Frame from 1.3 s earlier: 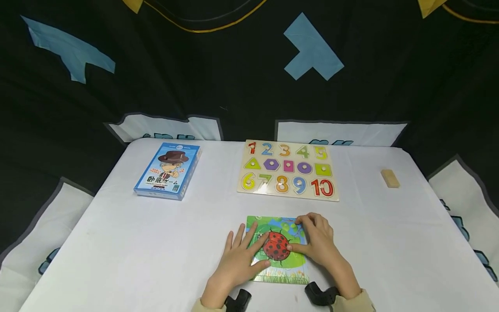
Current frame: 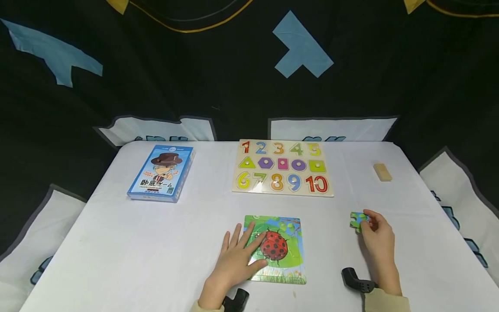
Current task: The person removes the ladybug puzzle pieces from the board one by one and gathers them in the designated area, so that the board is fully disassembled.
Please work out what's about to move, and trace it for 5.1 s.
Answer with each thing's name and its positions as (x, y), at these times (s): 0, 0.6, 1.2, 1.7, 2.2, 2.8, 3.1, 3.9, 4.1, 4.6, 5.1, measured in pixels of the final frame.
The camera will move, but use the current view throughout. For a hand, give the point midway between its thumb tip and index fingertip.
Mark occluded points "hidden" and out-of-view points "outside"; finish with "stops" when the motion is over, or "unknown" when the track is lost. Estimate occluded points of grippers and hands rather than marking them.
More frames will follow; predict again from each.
blue, green and red edge puzzle piece: (273, 225) (273, 225) (273, 225) (273, 225) (273, 225) (273, 225) (273, 225) (272, 225) (272, 224) (272, 222) (333, 212)
right hand: (355, 215) (301, 220) (274, 230) (275, 226) (285, 222) (275, 227) (276, 231) (276, 234) (276, 232) (276, 225) (338, 211)

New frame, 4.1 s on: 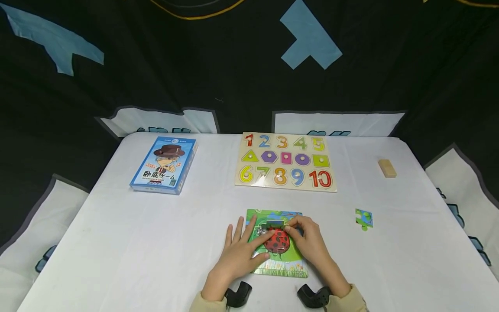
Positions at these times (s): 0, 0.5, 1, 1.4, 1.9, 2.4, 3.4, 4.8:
blue, green and red edge puzzle piece: (275, 219) (275, 217) (337, 208) stops
green corner puzzle piece with ladybug eye: (257, 218) (257, 218) (257, 218) (257, 218) (257, 218) (257, 218) (257, 218) (311, 207)
right hand: (279, 227) (279, 220) (342, 207) (327, 206) (262, 220) (258, 220) (262, 221) (289, 231)

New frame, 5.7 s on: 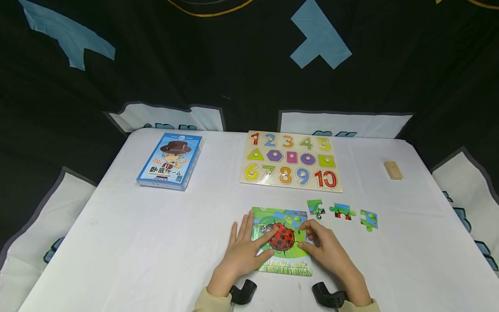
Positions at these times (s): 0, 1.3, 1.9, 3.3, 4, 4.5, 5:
red and lime edge puzzle piece: (299, 237) (374, 240) stops
red black-spotted puzzle piece: (281, 237) (281, 237) (281, 237) (291, 234) (348, 237) stops
right hand: (292, 236) (376, 230) (316, 223) (294, 230) (349, 232) (300, 227) (262, 232)

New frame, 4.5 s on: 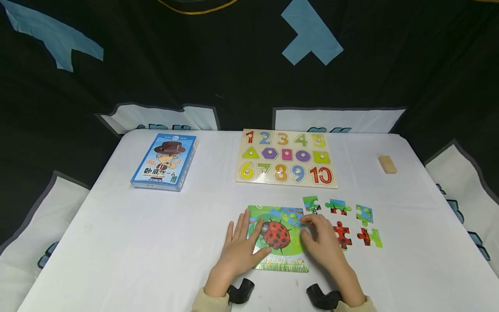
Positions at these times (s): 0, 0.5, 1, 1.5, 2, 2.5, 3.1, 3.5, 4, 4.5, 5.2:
green edge puzzle piece with ladybug head: (260, 236) (260, 236) (259, 233) (259, 232) (287, 222) (316, 233) stops
lime and white corner puzzle piece: (296, 259) (296, 259) (296, 259) (296, 259) (296, 259) (296, 259) (296, 259) (296, 259) (295, 255) (303, 244) (379, 257)
right hand: (296, 225) (258, 230) (258, 231) (261, 236) (290, 217) (316, 223) (287, 245) (284, 250) (284, 248) (295, 237) (373, 247)

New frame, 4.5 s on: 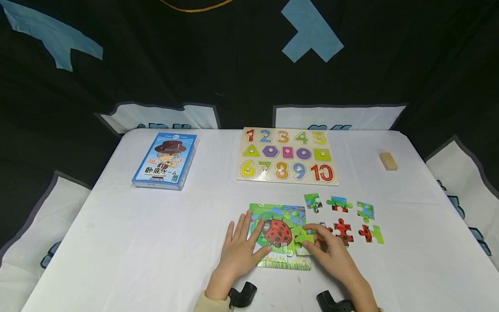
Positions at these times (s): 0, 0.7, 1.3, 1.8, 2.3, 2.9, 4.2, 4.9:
lime and white corner puzzle piece: (305, 241) (381, 254) stops
green and white grass edge puzzle piece: (278, 257) (278, 257) (278, 257) (278, 257) (280, 252) (305, 245) (352, 257) (352, 257)
right hand: (296, 234) (374, 243) (282, 247) (272, 250) (273, 248) (300, 234) (284, 241) (254, 246)

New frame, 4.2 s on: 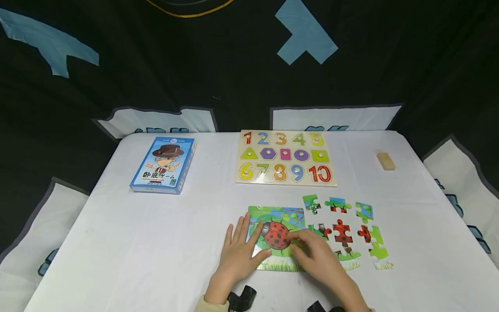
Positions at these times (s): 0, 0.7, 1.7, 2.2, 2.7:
green and white grass corner puzzle piece: (262, 263) (262, 263) (271, 246) (302, 241) (318, 258)
right hand: (284, 243) (253, 248) (270, 241) (300, 234) (313, 242)

